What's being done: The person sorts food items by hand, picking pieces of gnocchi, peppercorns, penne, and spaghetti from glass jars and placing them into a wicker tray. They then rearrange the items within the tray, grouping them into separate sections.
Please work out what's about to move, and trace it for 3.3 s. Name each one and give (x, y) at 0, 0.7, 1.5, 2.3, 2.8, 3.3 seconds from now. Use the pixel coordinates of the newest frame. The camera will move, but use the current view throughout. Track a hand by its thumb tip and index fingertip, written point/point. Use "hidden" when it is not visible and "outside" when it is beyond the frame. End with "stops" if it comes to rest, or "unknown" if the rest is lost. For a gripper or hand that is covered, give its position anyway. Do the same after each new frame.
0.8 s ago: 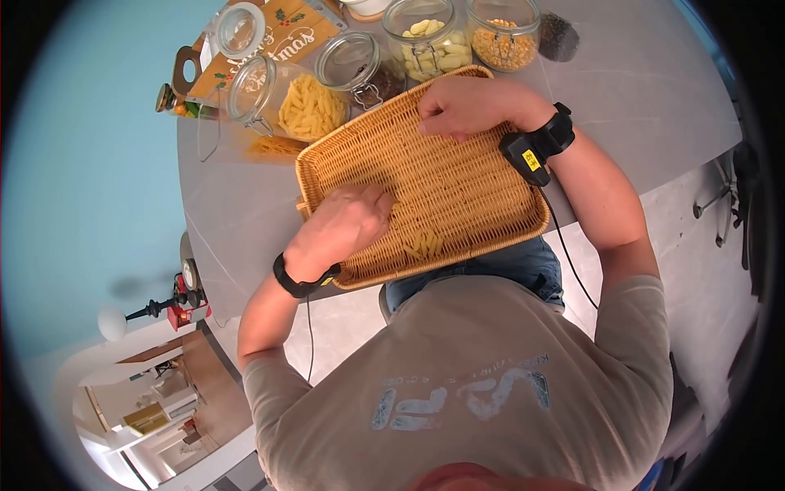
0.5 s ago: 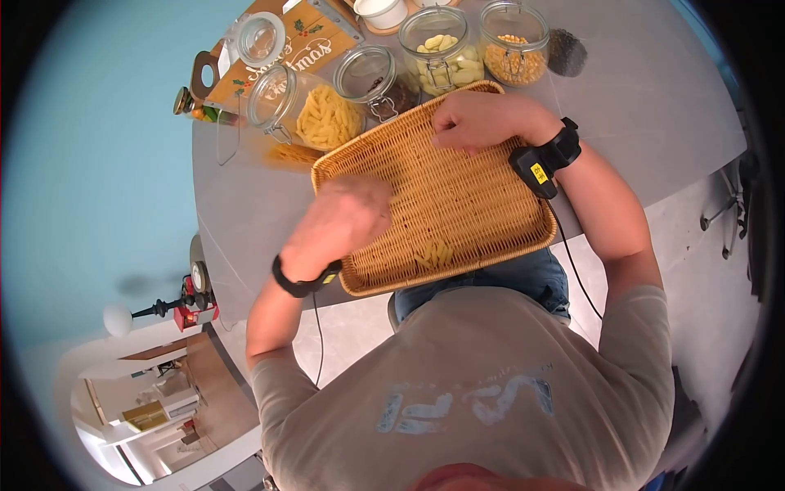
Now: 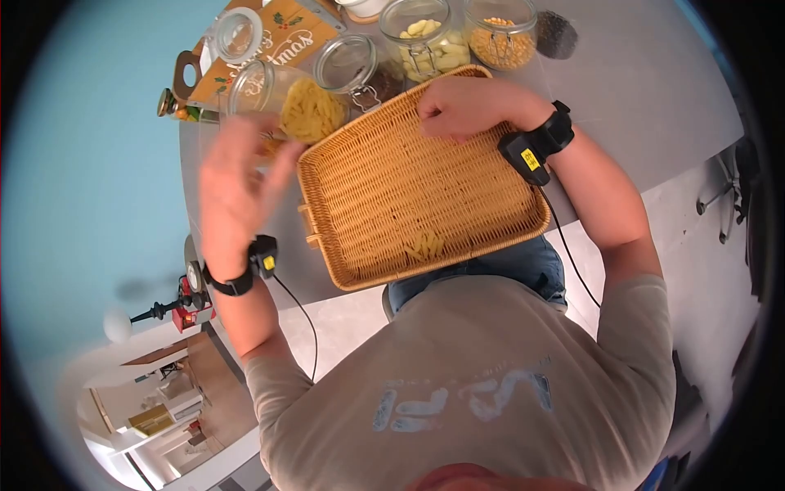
small bunch of yellow penne: (418, 248) (411, 234) hidden hidden hidden hidden
small bunch of yellow penne: (430, 242) (430, 242) (430, 242) (423, 216) (230, 112) hidden
left hand: (298, 151)/(283, 128) (403, 239)/(402, 227) (230, 110)/(222, 95) (413, 224)/(419, 210) (238, 122)/(228, 109) (406, 234)/(429, 217)

